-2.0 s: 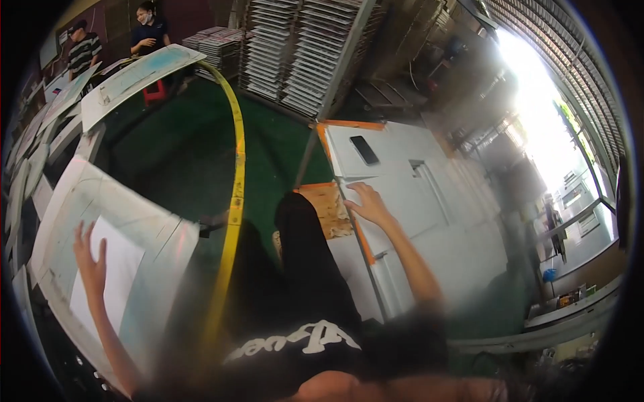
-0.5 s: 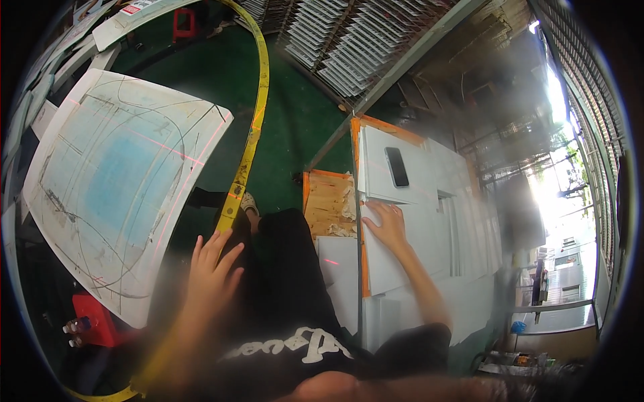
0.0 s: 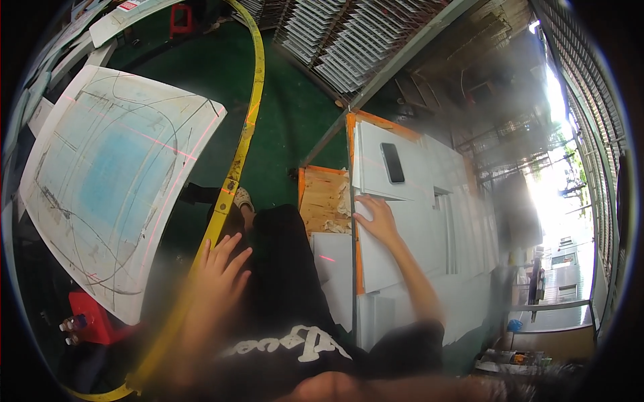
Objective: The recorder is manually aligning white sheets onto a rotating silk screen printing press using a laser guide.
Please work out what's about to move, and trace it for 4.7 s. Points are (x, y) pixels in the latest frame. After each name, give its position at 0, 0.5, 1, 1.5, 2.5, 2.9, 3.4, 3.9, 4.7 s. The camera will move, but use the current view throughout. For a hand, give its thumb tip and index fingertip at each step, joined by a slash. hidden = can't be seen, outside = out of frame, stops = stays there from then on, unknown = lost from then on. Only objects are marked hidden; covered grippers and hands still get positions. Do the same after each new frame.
glossy white sheet: (397, 244) (398, 243) (404, 238) (180, 176) (99, 179) (100, 178) (101, 179) (108, 183) (117, 188)
right hand: (353, 215)/(357, 199) (354, 217)/(359, 199) (377, 200)/(383, 199) (238, 94)/(258, 41) (155, 110)/(151, 101) (155, 113)/(152, 103) (155, 114)/(151, 104) (154, 118)/(149, 109) (152, 124)/(146, 114)

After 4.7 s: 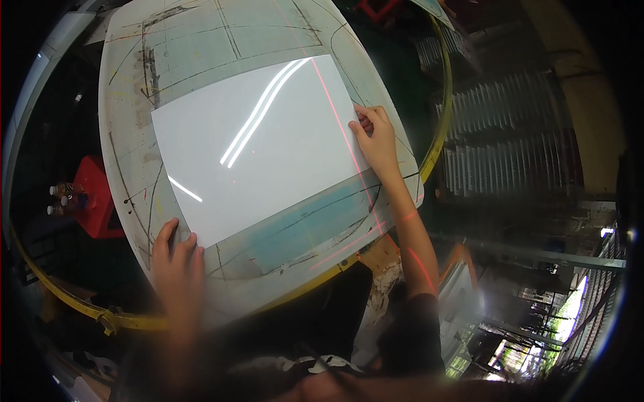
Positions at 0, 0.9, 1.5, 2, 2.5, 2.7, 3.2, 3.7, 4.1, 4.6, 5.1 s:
glossy white sheet: hidden (414, 358) (430, 354) (401, 328) (379, 203) (360, 158) (323, 133) (324, 130) (322, 130) stops
left hand: (195, 251)/(191, 240) (235, 268)/(239, 242) (322, 315)/(338, 299) (345, 327)/(350, 312) (310, 228)/(298, 201) (288, 221)/(267, 182) (256, 226)/(250, 205) (258, 226)/(253, 212) stops
right hand: (351, 124)/(354, 107) (410, 325)/(422, 315) (438, 331)/(441, 334) (438, 329)/(465, 321) (448, 212)/(450, 195) (434, 165)/(435, 152) (396, 124)/(395, 113) (391, 119)/(389, 108) (388, 115)/(387, 105) (386, 115)/(385, 104) (382, 118)/(384, 103)

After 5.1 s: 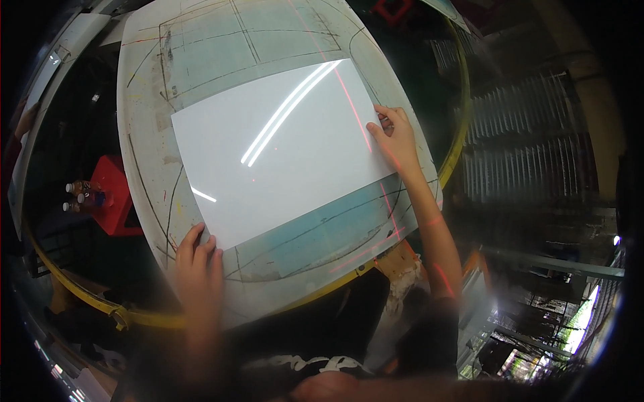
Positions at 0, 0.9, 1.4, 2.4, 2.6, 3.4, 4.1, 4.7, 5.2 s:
glossy white sheet: (279, 151) (278, 151) (279, 151) (283, 155) (299, 167) (317, 196) stops
glossy white sheet: hidden hidden hidden hidden hidden (423, 362) (423, 362) (423, 362) (434, 373)
left hand: (214, 254)/(210, 244) (213, 254)/(209, 243) (213, 254)/(209, 243) (224, 252)/(216, 234) (219, 253)/(214, 229) (287, 302)/(296, 283) (305, 320)/(317, 305) (307, 321)/(320, 306) (369, 368)/(386, 349)

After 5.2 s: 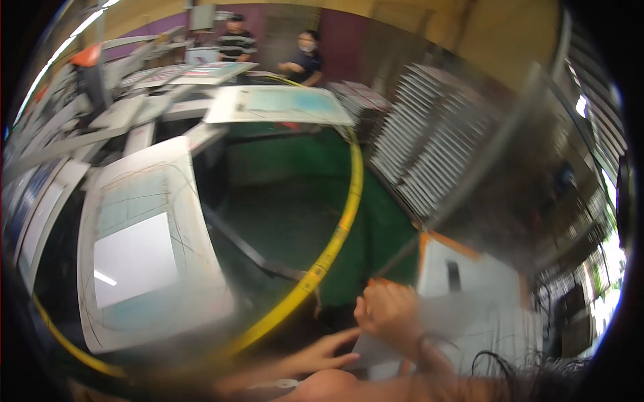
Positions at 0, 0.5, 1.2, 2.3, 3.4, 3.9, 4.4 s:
glossy white sheet: (428, 327) (291, 240) (263, 226) (231, 218) stops
left hand: (358, 356)/(366, 333) (255, 288)/(260, 276) (207, 276)/(190, 256) (207, 286)/(201, 275) stops
right hand: (362, 301)/(372, 301) (380, 232)/(391, 210) (316, 204)/(314, 188) (285, 193)/(285, 181) (282, 192)/(281, 180) (281, 193)/(281, 182) (281, 199)/(282, 184)

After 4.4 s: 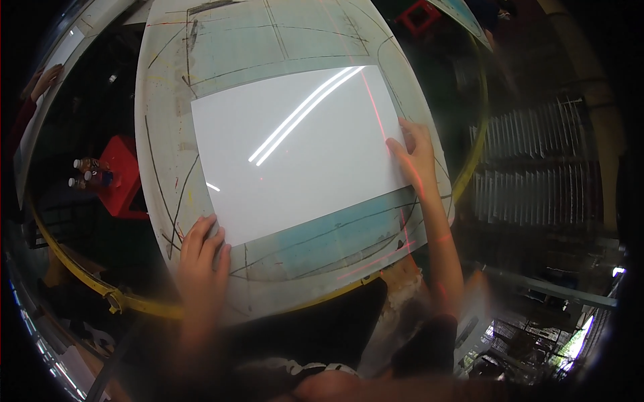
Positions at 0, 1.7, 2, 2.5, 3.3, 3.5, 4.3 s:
glossy white sheet: (299, 152) (314, 160) stops
glossy white sheet: hidden hidden hidden (420, 380) (426, 373) (419, 351) (371, 243)
left hand: (223, 249)/(220, 236) outside outside outside (375, 386)/(398, 369) (366, 349)/(378, 332) (286, 283)/(277, 244)
right hand: (388, 142)/(399, 120) (440, 314)/(447, 304) (427, 346)/(441, 337) (419, 346)/(434, 337) (433, 378)/(447, 379) (428, 382)/(452, 381) (461, 307)/(465, 289)

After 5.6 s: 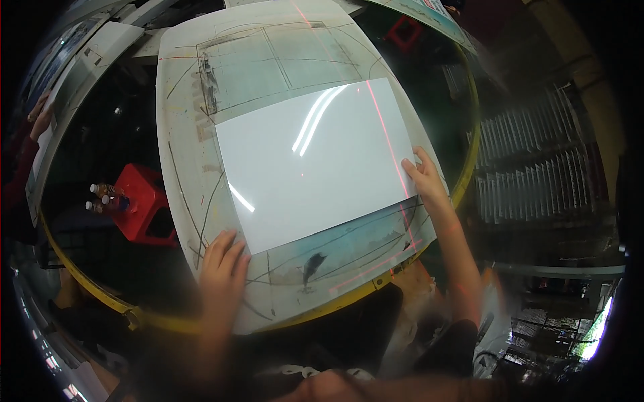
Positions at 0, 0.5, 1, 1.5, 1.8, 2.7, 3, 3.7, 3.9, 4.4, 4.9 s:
glossy white sheet: (314, 164) (307, 163) (306, 164) (308, 167) (308, 167) (307, 168) (315, 167) (308, 162) (339, 176) stops
right hand: (403, 159)/(401, 152) (397, 153)/(396, 146) (398, 154)/(397, 148) (396, 158)/(398, 145) (392, 161)/(397, 143) (389, 161)/(395, 146) (388, 162)/(394, 147) (358, 142)/(361, 132) (354, 169)/(356, 144) (433, 319)/(445, 311) (435, 332)/(442, 326)

